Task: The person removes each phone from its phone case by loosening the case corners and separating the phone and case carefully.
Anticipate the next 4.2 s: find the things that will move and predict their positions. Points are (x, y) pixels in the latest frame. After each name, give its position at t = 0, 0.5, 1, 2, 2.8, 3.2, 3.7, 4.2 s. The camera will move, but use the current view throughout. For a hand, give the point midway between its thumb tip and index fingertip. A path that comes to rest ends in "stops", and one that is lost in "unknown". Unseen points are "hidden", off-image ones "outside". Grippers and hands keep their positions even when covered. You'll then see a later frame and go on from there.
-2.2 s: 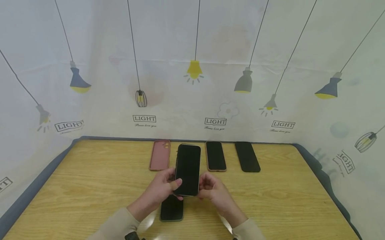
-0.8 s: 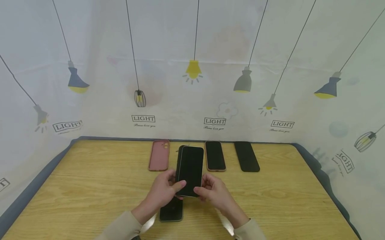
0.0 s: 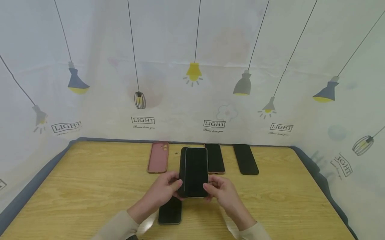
black smartphone: (196, 172) (202, 172) (207, 176) (210, 187) (208, 197) (207, 200) stops
black phone case: (182, 168) (182, 167) (182, 161) (185, 153) (187, 149) stops
left hand: (184, 179) (178, 173) (176, 168) (179, 159) (182, 154) stops
right hand: (203, 180) (209, 180) (213, 183) (216, 194) (215, 206) (213, 207) stops

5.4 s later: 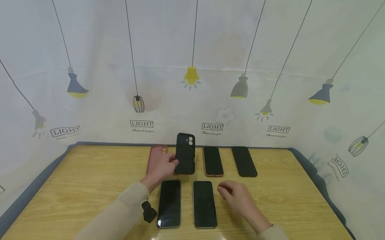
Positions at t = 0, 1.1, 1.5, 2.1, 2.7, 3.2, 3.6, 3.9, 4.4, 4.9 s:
left hand: (180, 158) (182, 161) (181, 163) (176, 166) (176, 164) (195, 160) (208, 167) (214, 169) (215, 165) (213, 161)
right hand: (217, 184) (217, 176) (217, 176) (217, 175) (221, 174) (228, 168) (230, 170) (230, 171) (232, 171) (234, 171)

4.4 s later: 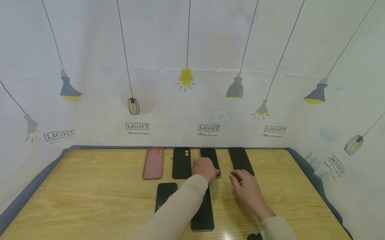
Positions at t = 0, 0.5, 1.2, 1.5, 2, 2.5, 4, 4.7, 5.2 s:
black smartphone: (211, 159) (212, 159) (204, 156) (202, 159) (201, 168) (204, 176) (206, 179) stops
pink phone case: (211, 159) (211, 160) (203, 157) (201, 159) (200, 169) (204, 176) (206, 180) stops
left hand: (212, 167) (210, 162) (200, 160) (198, 164) (196, 174) (199, 181) (202, 185) stops
right hand: (229, 172) (231, 172) (226, 169) (225, 167) (221, 161) (218, 156) (218, 161) stops

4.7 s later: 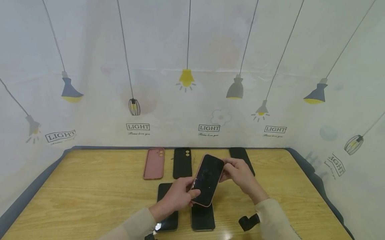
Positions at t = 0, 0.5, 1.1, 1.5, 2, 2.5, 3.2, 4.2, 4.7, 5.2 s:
black smartphone: (208, 180) (208, 181) (207, 177) (205, 173) (204, 165) (203, 163) (208, 166) (207, 167) (205, 166) (206, 169)
pink phone case: (208, 181) (208, 181) (207, 178) (205, 174) (204, 165) (203, 163) (207, 167) (206, 167) stops
left hand: (201, 184) (202, 184) (201, 182) (200, 179) (200, 171) (200, 169) (203, 171) (202, 173) stops
right hand: (219, 164) (220, 163) (217, 160) (216, 164) (209, 173) (208, 175) (210, 181) (210, 181) (213, 181) (212, 184)

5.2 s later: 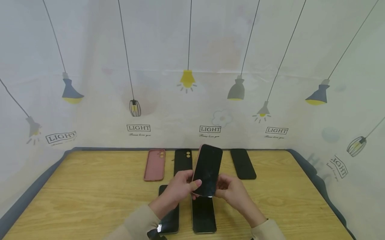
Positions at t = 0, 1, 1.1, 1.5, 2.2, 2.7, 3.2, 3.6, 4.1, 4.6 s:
black smartphone: (207, 171) (205, 174) (205, 174) (209, 175) (222, 176) (227, 178) (231, 183) (233, 189) (235, 199) (235, 206)
pink phone case: (206, 171) (197, 171) (196, 171) (196, 173) (202, 172) (205, 165) (204, 158) (207, 156) (210, 154) (211, 154)
left hand: (203, 176) (202, 182) (202, 182) (200, 184) (201, 180) (202, 173) (201, 165) (204, 163) (207, 162) (208, 162)
right hand: (213, 186) (211, 186) (211, 187) (217, 186) (228, 184) (233, 184) (237, 191) (239, 197) (241, 207) (242, 214)

